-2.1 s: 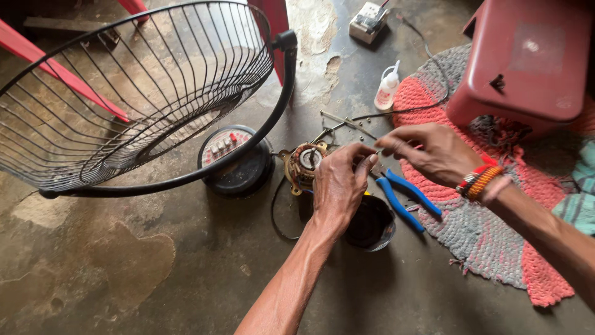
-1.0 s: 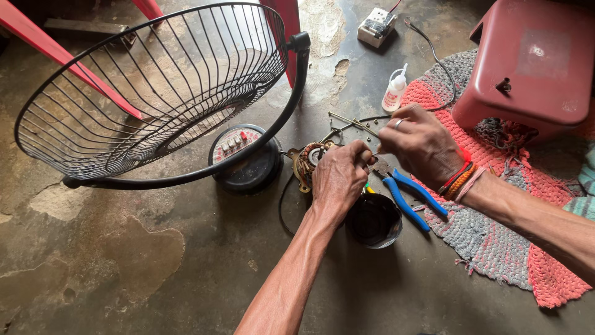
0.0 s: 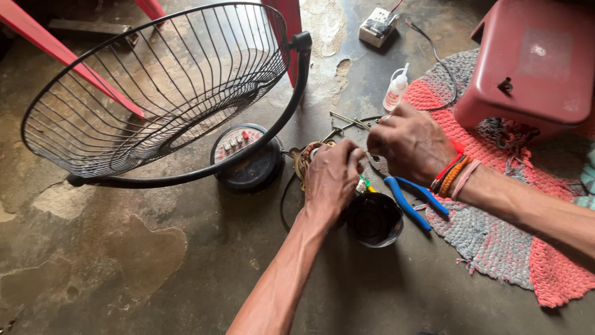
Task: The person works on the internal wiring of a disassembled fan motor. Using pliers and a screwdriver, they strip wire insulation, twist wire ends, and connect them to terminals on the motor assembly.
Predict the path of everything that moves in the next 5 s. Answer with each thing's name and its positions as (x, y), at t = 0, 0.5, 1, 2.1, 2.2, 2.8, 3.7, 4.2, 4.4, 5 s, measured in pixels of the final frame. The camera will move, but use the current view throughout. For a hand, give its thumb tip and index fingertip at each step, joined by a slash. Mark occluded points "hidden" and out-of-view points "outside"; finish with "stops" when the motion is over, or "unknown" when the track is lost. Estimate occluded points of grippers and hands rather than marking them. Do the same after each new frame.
thin motor lead wire: (366, 155) (368, 153) (365, 155) (366, 157) (368, 161) (360, 167) (364, 155) (370, 161) (371, 162) (368, 157)
left hand: (361, 148)/(358, 156) (361, 152)/(362, 150) (353, 157)/(355, 154) (351, 161)/(357, 155) (349, 163)/(357, 156) (351, 162)/(359, 156) (356, 154)/(351, 160) (367, 158)/(359, 158) (370, 165)/(360, 162) (364, 158)/(356, 157)
right hand: (378, 149)/(377, 145) (371, 143)/(372, 137) (370, 155)/(373, 152) (370, 156)/(369, 158) (374, 163)/(374, 168) (375, 153)/(369, 144) (372, 159)/(375, 155) (375, 161)/(379, 157) (375, 162)/(379, 154) (373, 160)/(372, 151)

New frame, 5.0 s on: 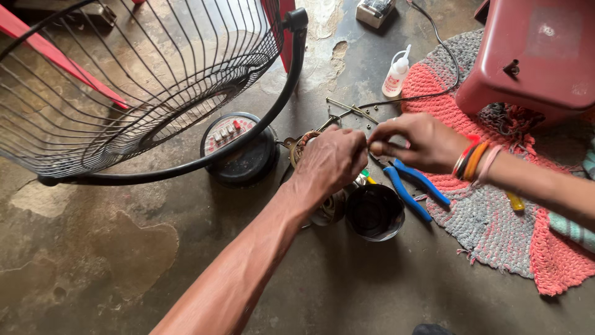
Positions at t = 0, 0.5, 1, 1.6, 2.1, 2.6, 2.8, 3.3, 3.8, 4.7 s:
thin motor lead wire: (368, 149) (368, 152) (366, 144) (368, 152) (364, 144) (361, 149) (359, 150) (356, 157) hidden hidden
left hand: (365, 150)/(356, 149) (365, 157)/(357, 156) (363, 144)/(362, 144) (363, 159)/(358, 159) (360, 140)/(369, 145) (362, 141)/(360, 142) (339, 135)/(356, 116) (341, 152)/(342, 145) (352, 148)/(340, 145) (357, 129)/(344, 133)
right hand: (374, 152)/(372, 142) (375, 162)/(382, 154) (371, 144)/(368, 134) (370, 158)/(374, 151) (378, 136)/(369, 122) (365, 142)/(359, 139) (363, 145)/(356, 146) (358, 156)/(352, 162) (360, 150)/(357, 146) (363, 142)/(371, 145)

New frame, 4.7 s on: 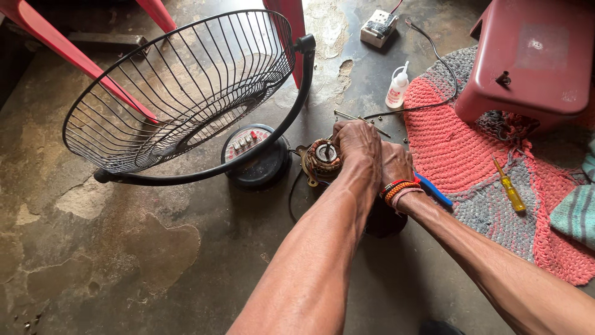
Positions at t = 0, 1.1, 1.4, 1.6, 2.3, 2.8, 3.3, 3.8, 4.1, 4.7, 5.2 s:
left hand: (360, 138)/(348, 141) (350, 141)/(346, 143) (345, 151)/(344, 155) (345, 155)/(346, 167) (351, 151)/(348, 167) (349, 162)/(351, 155) (351, 163)/(350, 157) (349, 164)/(346, 159) (354, 160)/(345, 159) (348, 145)/(347, 143) (348, 151)/(349, 148)
right hand: (366, 149)/(374, 152) (359, 156)/(356, 153) (360, 160)/(361, 156) (362, 161)/(366, 155) (358, 161)/(358, 155) (358, 160)/(359, 157) (358, 159)/(360, 159) (359, 165)/(363, 161) (360, 162)/(364, 159) (360, 154)/(360, 152) (359, 157)/(353, 157)

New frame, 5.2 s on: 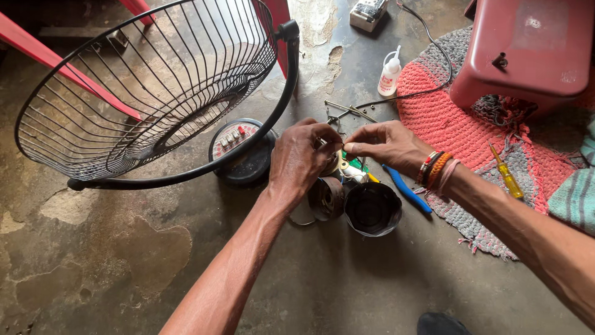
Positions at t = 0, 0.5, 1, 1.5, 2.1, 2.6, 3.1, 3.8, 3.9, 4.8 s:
thin motor lead wire: (342, 146) (342, 154) (351, 159) (347, 153) (343, 151) (347, 155) (363, 155) (366, 151) (366, 151) (361, 149)
left hand: (337, 144)/(338, 141) (341, 150)/(333, 150) (338, 162)/(344, 148) (349, 153)/(336, 149) (337, 146)/(336, 143) (345, 146)/(342, 149) (360, 147)/(358, 145) (363, 151)/(363, 151) stops
right hand: (350, 150)/(345, 150) (349, 161)/(351, 154) (349, 162)/(347, 164) (362, 160)/(355, 156) (350, 153)/(348, 156) (351, 161)/(354, 158) (362, 149)/(368, 146) (377, 148)/(371, 138) (379, 151)/(372, 139) (362, 154)/(372, 145)

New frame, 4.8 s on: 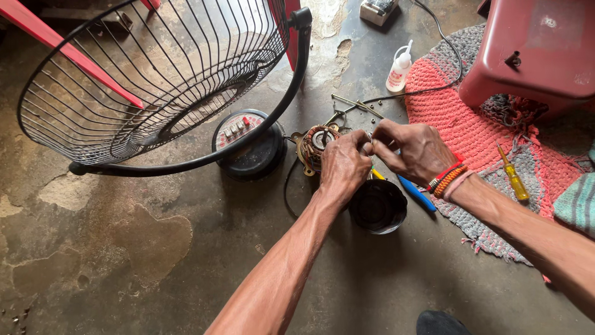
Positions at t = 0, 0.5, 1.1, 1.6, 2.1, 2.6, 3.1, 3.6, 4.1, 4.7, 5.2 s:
blue-handled pliers: (409, 186) (409, 186) (409, 186) (409, 186) (409, 186) (409, 186) (409, 186) (409, 186) (409, 186) (407, 156) (404, 162)
thin motor lead wire: (369, 142) (366, 136) (368, 131) (373, 136) (374, 137) (376, 135) (377, 136) (381, 137) (381, 137) (366, 133) (374, 137)
left hand: (370, 145)/(368, 143) (364, 137)/(363, 142) (362, 132)/(365, 137) (370, 133)/(365, 131) (370, 134)/(370, 134) (375, 135)/(373, 135) (374, 131)/(375, 136) (381, 138)/(375, 138) (380, 142)/(374, 141) (366, 142)/(362, 141) (372, 144)/(369, 144)
right hand: (371, 147)/(381, 138) (369, 131)/(370, 132) (376, 127)/(377, 123) (379, 134)/(379, 129) (377, 139)/(380, 134) (383, 129)/(382, 129) (386, 126)/(382, 135) (387, 127)/(386, 137) (391, 122)/(392, 129) (407, 175)/(419, 169) (404, 175)/(403, 185)

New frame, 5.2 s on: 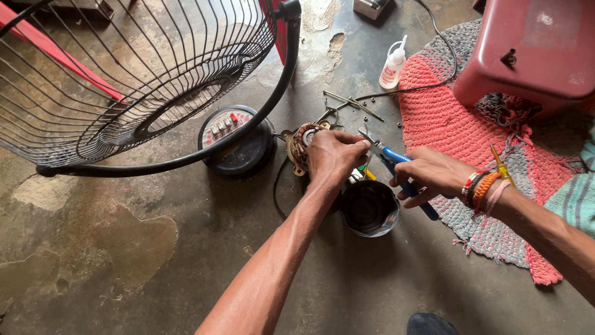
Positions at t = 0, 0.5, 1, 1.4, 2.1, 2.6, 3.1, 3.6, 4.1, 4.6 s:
blue-handled pliers: (398, 165) (396, 158) (396, 157) (396, 157) (396, 155) stops
right hand: (397, 175)/(396, 185) (406, 195)/(397, 177) (391, 172)/(403, 180) (392, 169)/(402, 181) (395, 169)/(411, 169) (396, 171)/(411, 167) (396, 173)/(413, 160) (397, 172)/(411, 147) (397, 173)/(410, 156) (394, 175)/(406, 154)

